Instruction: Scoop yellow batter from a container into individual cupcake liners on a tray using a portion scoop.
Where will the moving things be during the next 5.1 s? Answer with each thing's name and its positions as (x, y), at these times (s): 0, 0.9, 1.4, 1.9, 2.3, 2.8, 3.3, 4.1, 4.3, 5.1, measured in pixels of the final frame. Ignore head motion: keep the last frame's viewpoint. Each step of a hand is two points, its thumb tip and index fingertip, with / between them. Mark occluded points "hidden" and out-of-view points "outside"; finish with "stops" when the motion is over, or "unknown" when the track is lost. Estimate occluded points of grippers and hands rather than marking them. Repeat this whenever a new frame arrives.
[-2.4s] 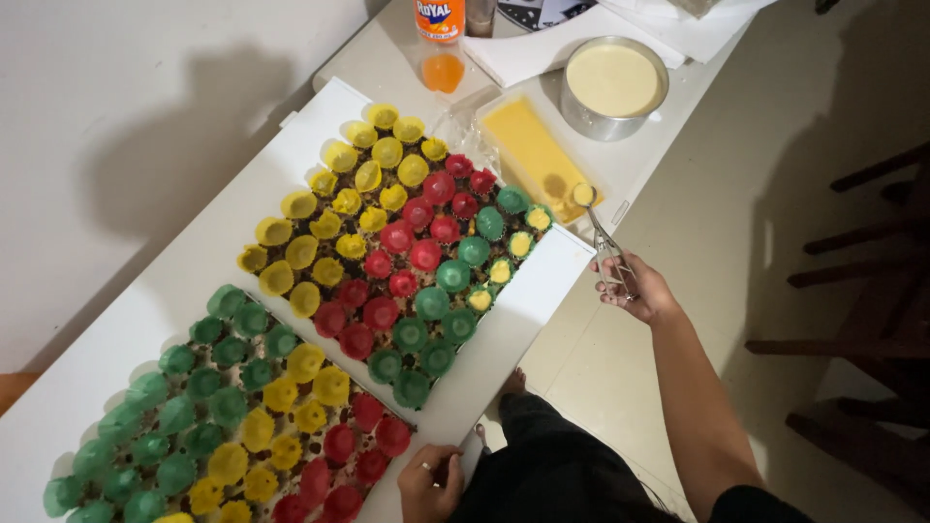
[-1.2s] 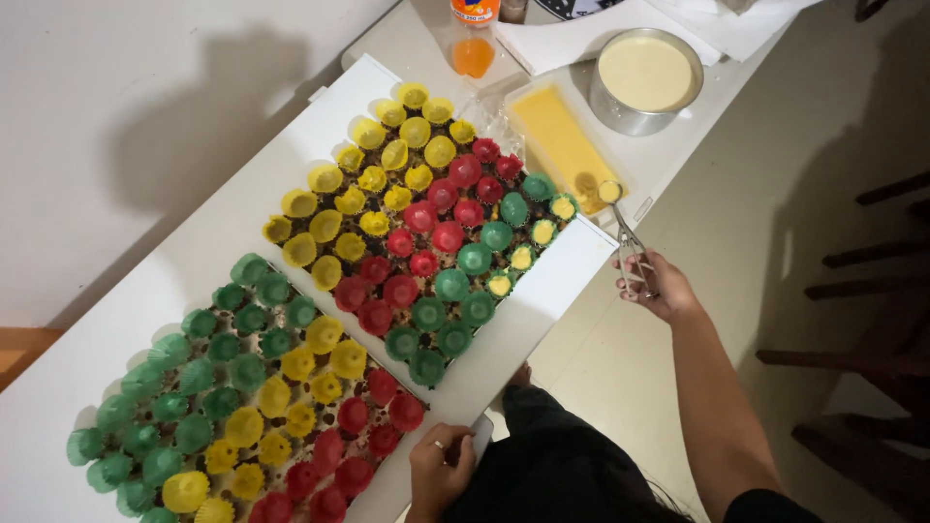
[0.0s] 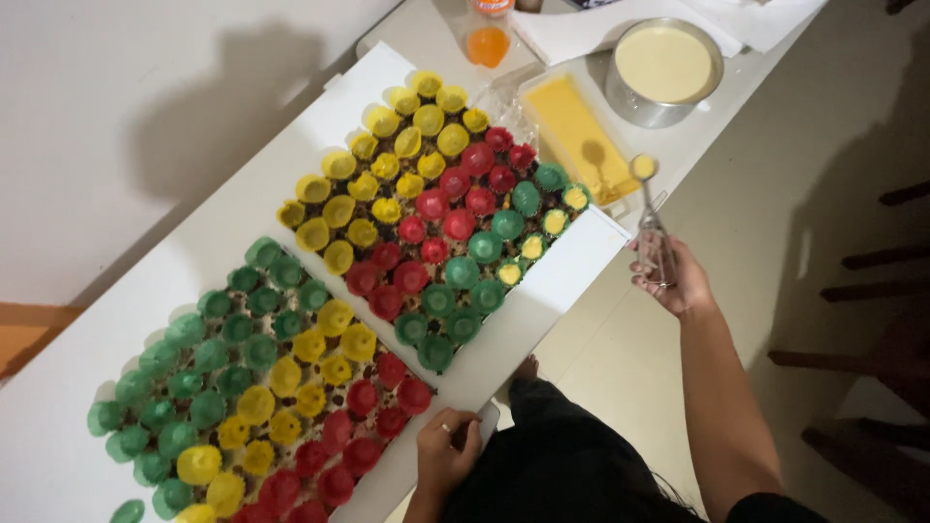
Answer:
metal portion scoop: (651, 225) (534, 319) (533, 321) (532, 321) (533, 323) (536, 322) (531, 326) (534, 326) (536, 324) (547, 326)
left hand: (473, 422)/(472, 420) (490, 430)/(488, 431) stops
right hand: (667, 242)/(641, 245) (557, 355)/(548, 333) (558, 357)/(560, 330) (558, 360)/(562, 333) (557, 359)/(560, 333) (560, 355)/(561, 329) (557, 354)/(558, 328) (559, 353)/(560, 327) (556, 353)/(558, 326) (575, 338)/(551, 342)

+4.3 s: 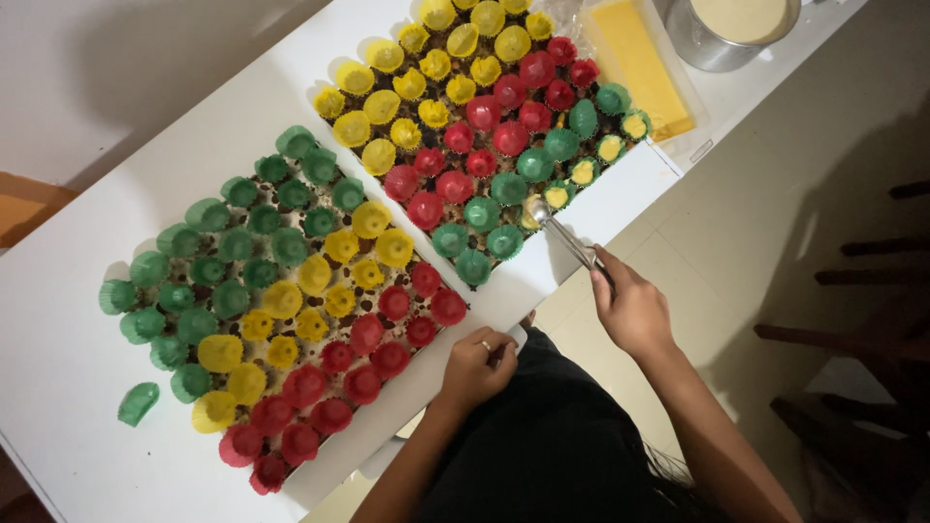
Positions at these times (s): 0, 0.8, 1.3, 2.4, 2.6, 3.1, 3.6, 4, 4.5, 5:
metal portion scoop: (574, 244) (586, 247) (569, 246) (698, 125) (700, 129) (682, 143) (695, 145) (690, 153) (688, 161) (684, 158)
left hand: (513, 349)/(511, 348) (511, 346)/(511, 346) (512, 346)/(510, 346) (484, 341)/(485, 339) (478, 334)/(480, 334) stops
right hand: (592, 275)/(596, 250) (615, 262)/(586, 266) (592, 274)/(592, 255) (721, 133)/(714, 153) (714, 130)/(719, 144) (690, 125)/(688, 153) (719, 153)/(689, 168) (715, 166)/(698, 181) (712, 170)/(686, 177) (706, 170)/(679, 178)

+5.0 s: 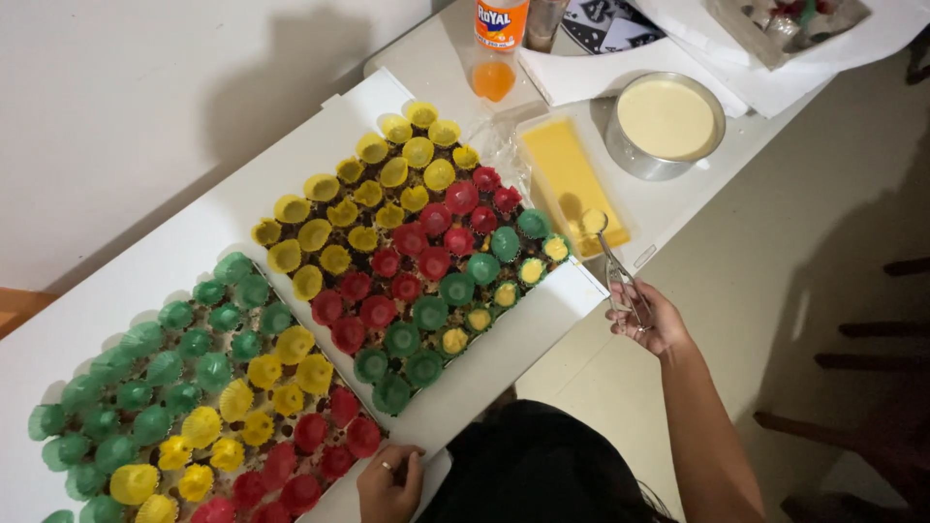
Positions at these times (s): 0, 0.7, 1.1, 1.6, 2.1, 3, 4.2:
metal portion scoop: (615, 267) (621, 266) (621, 267) (620, 272) (629, 263) (501, 370) (479, 388)
left hand: (412, 451)/(414, 454) (413, 453)/(417, 454) (413, 453)/(415, 455) (414, 453)/(416, 453) (415, 455)/(417, 454) (422, 466)/(421, 464) (421, 495)/(420, 494)
right hand: (636, 279)/(613, 286) (643, 279)/(617, 285) (649, 280)/(623, 283) (642, 283)/(613, 290) (653, 278)/(625, 281) (540, 388)/(516, 393) (503, 426)/(508, 415)

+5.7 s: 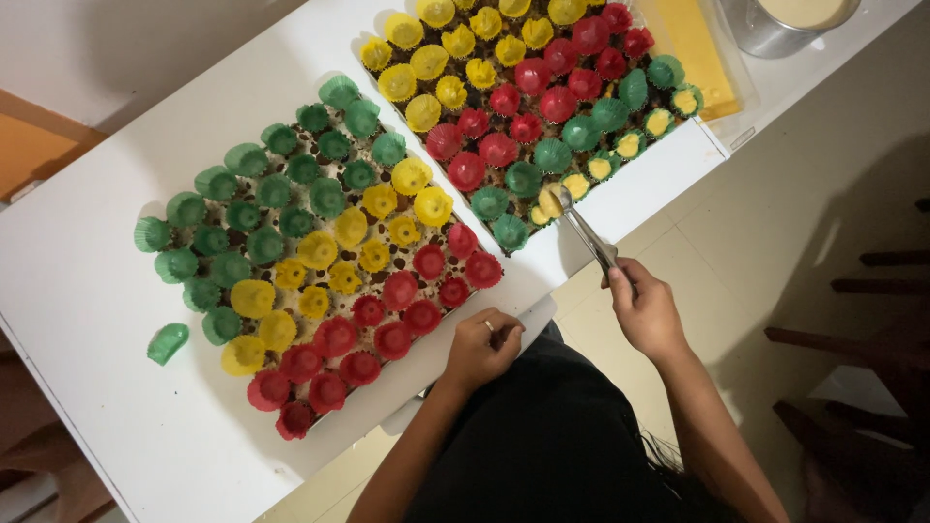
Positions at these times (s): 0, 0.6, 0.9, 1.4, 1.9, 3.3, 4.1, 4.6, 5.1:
metal portion scoop: (589, 235) (589, 234) (590, 234) (593, 235) (593, 233) (560, 250) stops
left hand: (518, 331)/(518, 330) (518, 331)/(518, 330) (518, 332)/(518, 330) (517, 332)/(517, 329) (517, 332)/(517, 330) (508, 250)/(498, 255) (503, 248)/(495, 253) (496, 247)/(494, 249) (478, 247)/(469, 244)
right hand: (611, 272)/(607, 283) (614, 269)/(609, 276) (611, 271)/(609, 277) (614, 269)/(605, 281) (616, 267)/(605, 280) (594, 281)/(590, 285) (588, 284)/(588, 272) stops

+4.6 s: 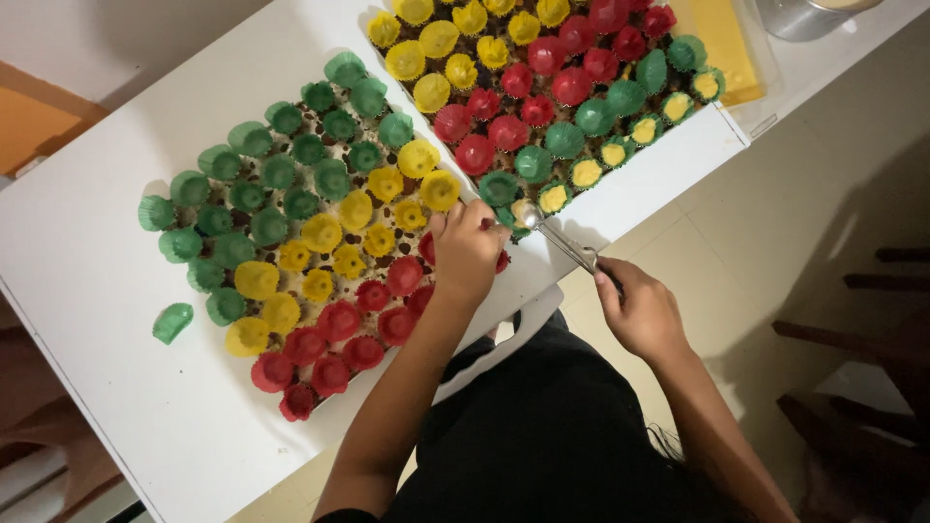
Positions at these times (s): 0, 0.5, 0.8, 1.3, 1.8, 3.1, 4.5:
metal portion scoop: (564, 243) (563, 242) (562, 244) (566, 243) (587, 233) (758, 100) (748, 143)
left hand: (504, 236)/(501, 238) (485, 235)/(476, 233) (467, 248)/(460, 239) (444, 268)/(433, 251) (455, 289)/(451, 277) (526, 314)/(524, 287) (529, 298)/(527, 278)
right hand: (600, 278)/(600, 265) (597, 275)/(600, 262) (596, 279)/(598, 264) (598, 279)/(602, 263) (617, 270)/(613, 267) (774, 98)/(775, 123) (773, 157)/(739, 168)

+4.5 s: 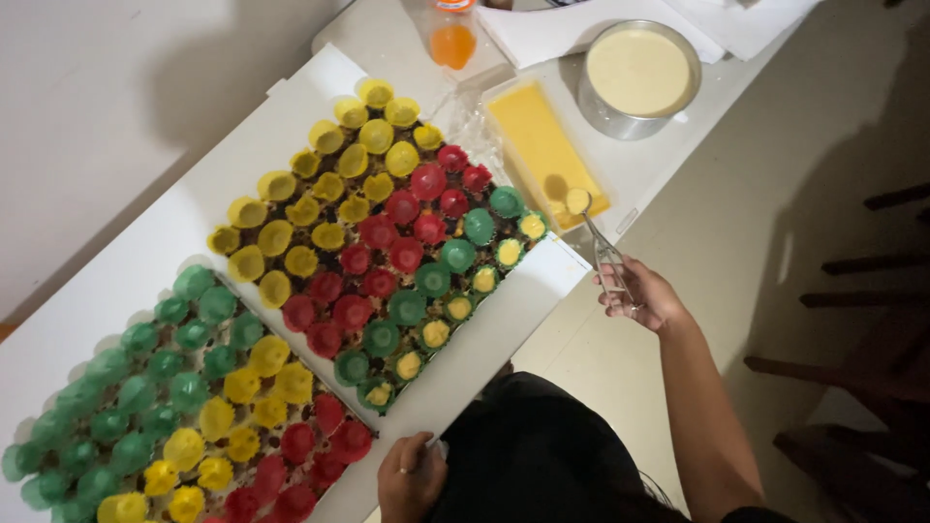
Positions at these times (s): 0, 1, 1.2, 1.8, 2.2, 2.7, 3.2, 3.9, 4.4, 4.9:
metal portion scoop: (603, 248) (601, 252) (604, 253) (617, 253) (563, 311) (458, 392) (440, 405) (438, 406) (442, 406) (452, 397)
left hand: (433, 452)/(425, 434) (441, 449)/(430, 433) (439, 448)/(428, 431) (436, 451)/(427, 433) (430, 471)/(424, 461) (429, 497)/(423, 485) (424, 509)/(418, 497) (418, 508)/(414, 499) (419, 506)/(416, 497) (422, 501)/(419, 491)
right hand: (628, 257)/(604, 271) (625, 264)/(599, 277) (627, 268)/(598, 279) (637, 267)/(609, 275) (595, 319)/(561, 333) (487, 422)/(482, 432) (469, 444)/(474, 442) (463, 445)/(472, 433) (466, 444)/(471, 442) (475, 423)/(473, 437)

